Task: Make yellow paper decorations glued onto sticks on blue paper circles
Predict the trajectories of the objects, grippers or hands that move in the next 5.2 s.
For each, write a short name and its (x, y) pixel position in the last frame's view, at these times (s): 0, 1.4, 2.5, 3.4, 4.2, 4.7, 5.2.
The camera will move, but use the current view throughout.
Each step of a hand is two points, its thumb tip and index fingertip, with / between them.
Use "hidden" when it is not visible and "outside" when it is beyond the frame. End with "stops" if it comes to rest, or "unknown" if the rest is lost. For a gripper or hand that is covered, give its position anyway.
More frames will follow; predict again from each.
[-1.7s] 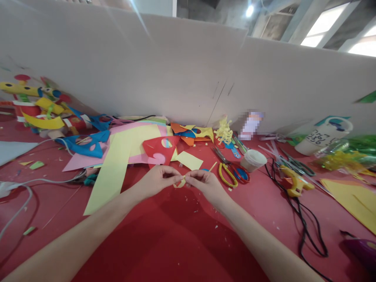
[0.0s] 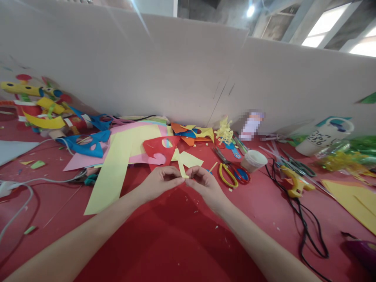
narrow yellow paper strip: (183, 172) (187, 167) (180, 188) (177, 191) (175, 190) (176, 189) (184, 175)
right hand: (187, 180)/(188, 176) (187, 176)/(190, 180) (186, 181)/(185, 182) (184, 181)/(186, 177) (183, 182)/(184, 180) (183, 186)/(181, 184) (187, 180)/(189, 179)

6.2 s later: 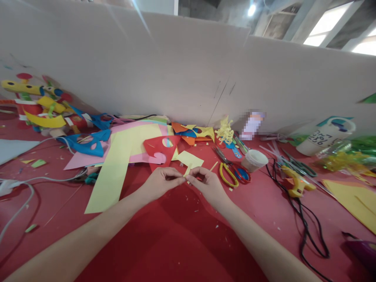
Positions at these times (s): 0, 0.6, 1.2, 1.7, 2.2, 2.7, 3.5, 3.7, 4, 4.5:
narrow yellow paper strip: (187, 172) (186, 173) (184, 173) (184, 186) (182, 186) (181, 179) (186, 173) (185, 173) (186, 179) (190, 185)
left hand: (186, 180)/(186, 183) (185, 179)/(186, 183) (184, 181)/(186, 185) (185, 183)/(183, 183) (184, 182)/(183, 188) (182, 174)/(180, 179) (185, 177)/(185, 181) (186, 178)/(185, 181) (186, 184)/(187, 186) (190, 191)/(190, 193)
right hand: (187, 177)/(189, 178) (188, 177)/(191, 176) (189, 179)/(185, 179) (186, 182)/(187, 183) (186, 181)/(191, 174) (188, 180)/(185, 178) (190, 176)/(188, 170) (189, 177)/(187, 172) (187, 183)/(184, 178) (193, 185)/(194, 184)

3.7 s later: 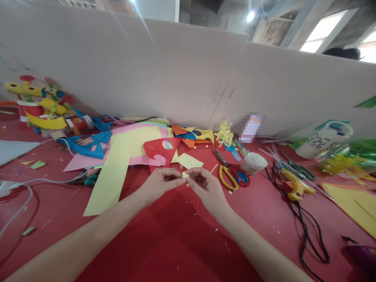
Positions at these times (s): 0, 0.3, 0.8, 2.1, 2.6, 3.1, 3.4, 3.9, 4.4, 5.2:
narrow yellow paper strip: (185, 175) (186, 182) (190, 187) (184, 181) (179, 177) (180, 179) (180, 179) (178, 181) (180, 180) (191, 189)
scissors with yellow and red handles: (229, 172) (229, 172) (229, 172) (250, 170) (207, 198) (205, 200) (205, 198) (208, 199) (239, 172) (238, 176)
left hand: (186, 181)/(185, 183) (186, 186)/(186, 188) (190, 194)/(190, 196) (185, 186)/(182, 188) (180, 181)/(180, 183) (178, 184)/(180, 184) (178, 184)/(180, 184) (178, 184)/(180, 184) (182, 183)/(178, 187) (192, 193)/(190, 197)
right hand: (189, 179)/(187, 175) (187, 185)/(184, 181) (193, 188)/(193, 187) (240, 174)/(234, 170) (202, 217)/(212, 201) (198, 224)/(212, 202) (199, 221)/(211, 201) (201, 208)/(214, 202) (236, 174)/(242, 174) (196, 194)/(196, 186)

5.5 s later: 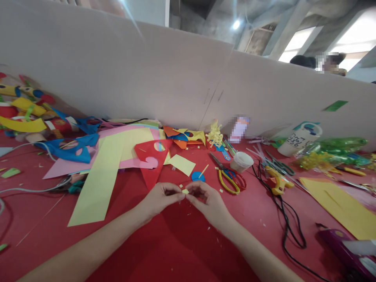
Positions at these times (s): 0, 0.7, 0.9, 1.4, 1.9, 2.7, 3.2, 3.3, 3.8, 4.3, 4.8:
right hand: (188, 196)/(187, 190) (191, 196)/(186, 195) (191, 198)/(187, 198) (189, 196)/(190, 195) (190, 193)/(193, 193) (191, 195)/(194, 193) (192, 194)/(195, 193) (193, 194)/(195, 193) (192, 194)/(192, 193) (191, 193)/(192, 192) (192, 189)/(191, 194)

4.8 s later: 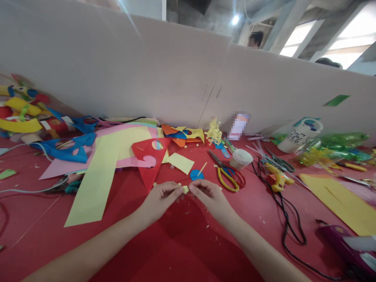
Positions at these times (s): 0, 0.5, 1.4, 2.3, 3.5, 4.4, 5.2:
left hand: (184, 189)/(182, 202) (186, 192)/(183, 204) (185, 192)/(184, 203) (185, 189)/(185, 203) (184, 192)/(182, 195) (185, 195)/(184, 200) (185, 194)/(185, 199)
right hand: (190, 188)/(190, 192) (188, 192)/(191, 194) (189, 190)/(189, 195) (189, 191)/(190, 194) (190, 193)/(189, 192) (193, 196)/(189, 198) (193, 195)/(189, 198)

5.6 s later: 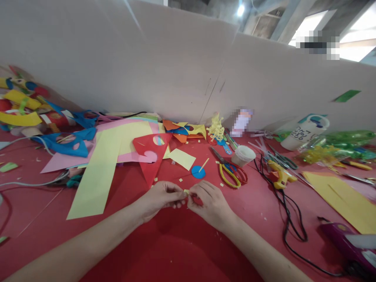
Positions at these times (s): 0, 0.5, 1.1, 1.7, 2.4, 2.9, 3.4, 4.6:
narrow yellow paper strip: (186, 192) (186, 189) (183, 184) (185, 187) (186, 189) (184, 184) stops
left hand: (189, 194)/(186, 200) (189, 193)/(188, 194) (185, 187)/(185, 183) (187, 191)/(187, 187) (188, 193)/(189, 189) (185, 189)/(183, 183) stops
right hand: (193, 195)/(189, 199) (193, 194)/(190, 196) (193, 190)/(190, 191) (193, 190)/(190, 191) (195, 193)/(190, 195) (194, 188)/(190, 189) (194, 190)/(189, 191) (193, 191)/(189, 192)

